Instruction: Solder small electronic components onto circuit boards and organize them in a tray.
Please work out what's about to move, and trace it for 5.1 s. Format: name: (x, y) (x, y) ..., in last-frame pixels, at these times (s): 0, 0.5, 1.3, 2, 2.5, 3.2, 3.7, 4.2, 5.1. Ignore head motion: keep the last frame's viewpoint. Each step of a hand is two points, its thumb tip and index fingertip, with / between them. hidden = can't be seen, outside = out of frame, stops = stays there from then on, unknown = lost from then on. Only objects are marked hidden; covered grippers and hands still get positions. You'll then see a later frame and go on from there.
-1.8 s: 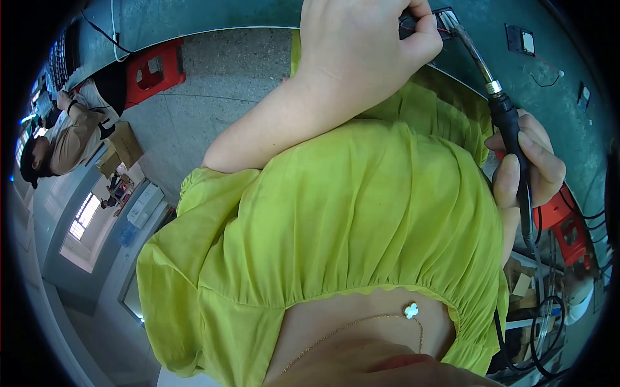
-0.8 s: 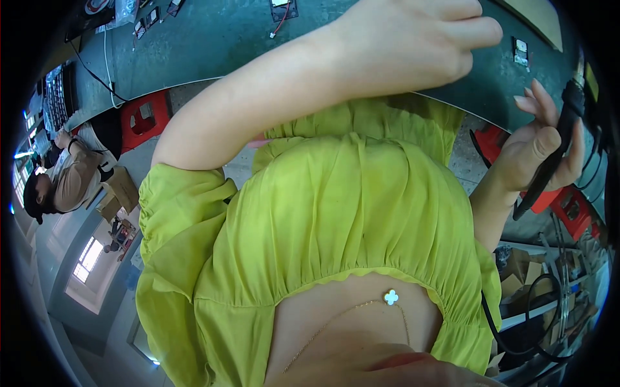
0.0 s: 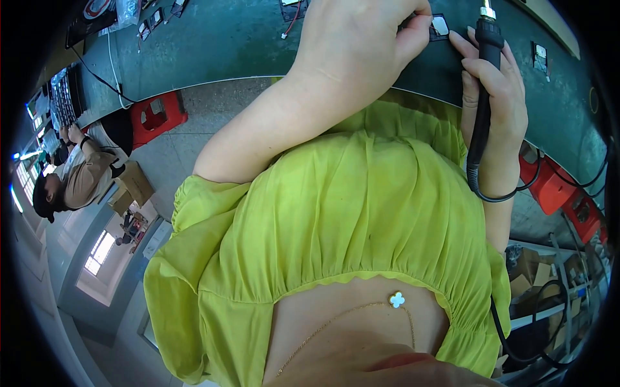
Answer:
soldering iron: (489, 48) (486, 47) (490, 48) (502, 106) (493, 101) (496, 101) (498, 102) (505, 105) (510, 52)
left hand: (412, 25)/(417, 20) (404, 32)/(406, 27) (406, 28)/(410, 25) (407, 27)/(412, 24) unknown
right hand: (461, 61)/(464, 64) (465, 62)/(462, 67) (462, 70)/(464, 54) (521, 142)/(522, 125) (502, 136)/(517, 119) (512, 136)/(517, 118) (511, 137)/(522, 120) (527, 142)/(533, 121) (478, 84)/(472, 65)

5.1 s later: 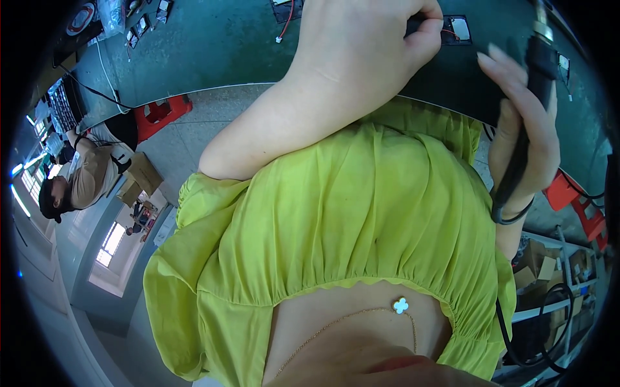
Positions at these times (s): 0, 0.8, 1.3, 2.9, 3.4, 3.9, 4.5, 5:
soldering iron: (541, 66) (501, 41) (524, 109) (512, 132) (510, 129) (519, 134) (598, 138) hidden
small black speaker module: (456, 30) (445, 32) (450, 30) (450, 30) (450, 30) (450, 30) (461, 40) (497, 8)
red and black wire lead: (448, 32) (437, 29) (443, 30) (455, 32) (455, 33) (456, 34) (455, 32) (431, 26)
right hand: (501, 97)/(497, 74) (483, 67)/(476, 62) (504, 143)/(513, 112) (501, 159)/(519, 151) (502, 156)/(519, 148) (508, 169)/(527, 153) (590, 180)/(604, 163) unknown

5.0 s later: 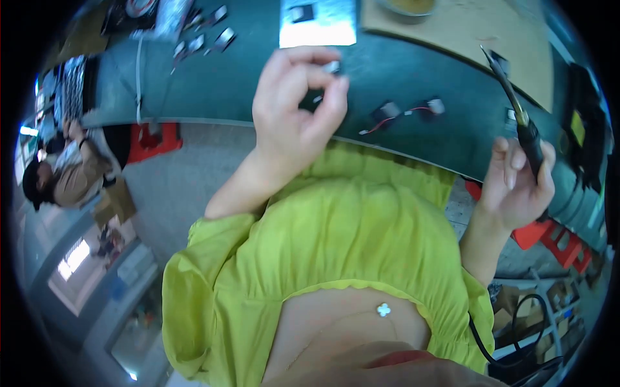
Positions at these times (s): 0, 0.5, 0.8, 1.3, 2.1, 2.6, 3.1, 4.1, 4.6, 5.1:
soldering iron: (528, 135) (490, 124) (435, 93) (351, 54) (358, 52) (356, 55) (369, 77) (375, 129) (372, 126) (379, 123)
left hand: (346, 89)/(336, 88) (282, 91)/(283, 83) (330, 88)/(322, 81) (328, 85)/(319, 81) (318, 79)/(313, 74) (318, 82)/(315, 73) (320, 87)/(318, 81) unknown
right hand: (544, 166)/(539, 141) (505, 155)/(497, 130) (457, 126)/(450, 96) (359, 82)/(340, 61) (365, 81)/(349, 64) (364, 81)/(346, 63) (378, 117)/(365, 92) (380, 157)/(378, 141) (378, 151)/(374, 137) (382, 149)/(380, 133)

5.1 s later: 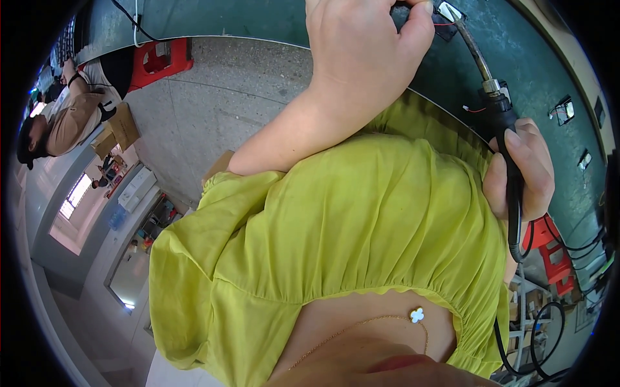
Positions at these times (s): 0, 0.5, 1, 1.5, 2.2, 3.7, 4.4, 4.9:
soldering iron: (500, 114) (526, 127) (606, 165) (605, 172) (599, 216) (587, 244) (570, 209) (559, 203)
small black speaker module: (448, 19) (436, 22) (430, 15) (424, 15) stops
small black speaker module: hidden hidden hidden hidden hidden (584, 90) (512, 103) (507, 85)
red and black wire lead: hidden hidden hidden hidden hidden hidden (551, 166) (523, 144)
right hand: (488, 145)/(504, 134) (520, 166)/(542, 157) unknown

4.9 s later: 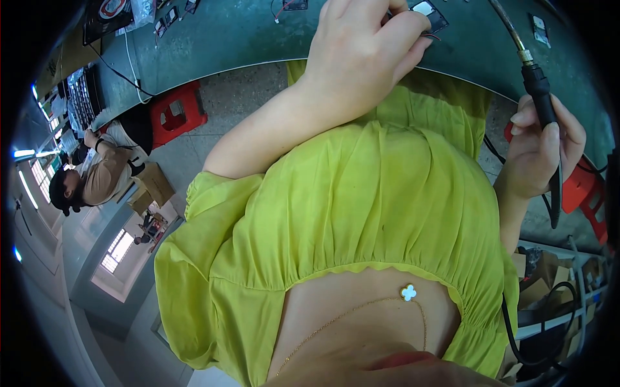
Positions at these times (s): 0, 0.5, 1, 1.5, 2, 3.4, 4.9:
soldering iron: (536, 82) (534, 81) (532, 70) (522, 48) (496, 42) (515, 37) hidden
small black speaker module: (428, 15) (390, 21) stops
red and black wire lead: (431, 36) (432, 38) outside outside outside outside (196, 23)
left hand: (411, 40)/(420, 31) (414, 43)/(419, 34) (353, 6)/outside (265, 1)/(259, 2) (210, 0)/outside outside (184, 40)/(179, 37)
right hand: (549, 123)/(552, 95) (549, 122)/(552, 94) (548, 109)/(548, 79) (540, 93)/(539, 58) (516, 83)/(517, 55) (534, 77)/(538, 48) unknown

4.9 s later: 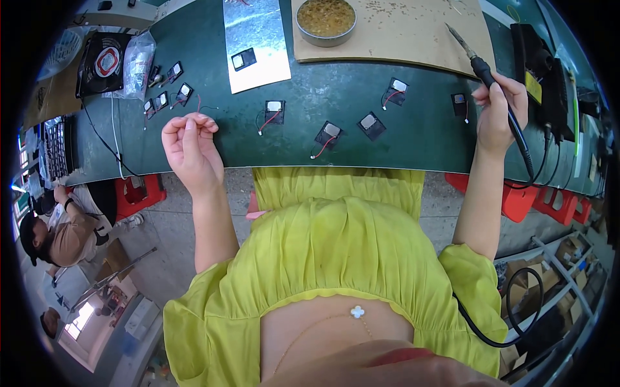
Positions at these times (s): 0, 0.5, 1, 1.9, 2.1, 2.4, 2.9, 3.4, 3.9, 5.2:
soldering iron: (482, 71) (474, 63) (467, 60) (487, 65) (482, 63) (478, 87) (446, 139) (438, 147) (441, 149) (417, 160)
small black speaker module: (371, 126) (371, 126) (371, 126) (371, 126) (371, 126) (371, 126) (371, 126) (367, 113) (375, 111) (375, 111)
red and black wire lead: (201, 106) (201, 105) (201, 104) (207, 124) (207, 124) (214, 119) (315, 122) (338, 116) (360, 111) (363, 107)
right hand: (491, 81)/(489, 70) (484, 79)/(481, 66) (479, 78)/(476, 64) (503, 75)/(491, 65) (504, 80)/(495, 75) (503, 111)/(487, 93) (468, 163)/(462, 143) (459, 172)/(453, 150) (453, 174)/(455, 153) (424, 182)/(428, 169)

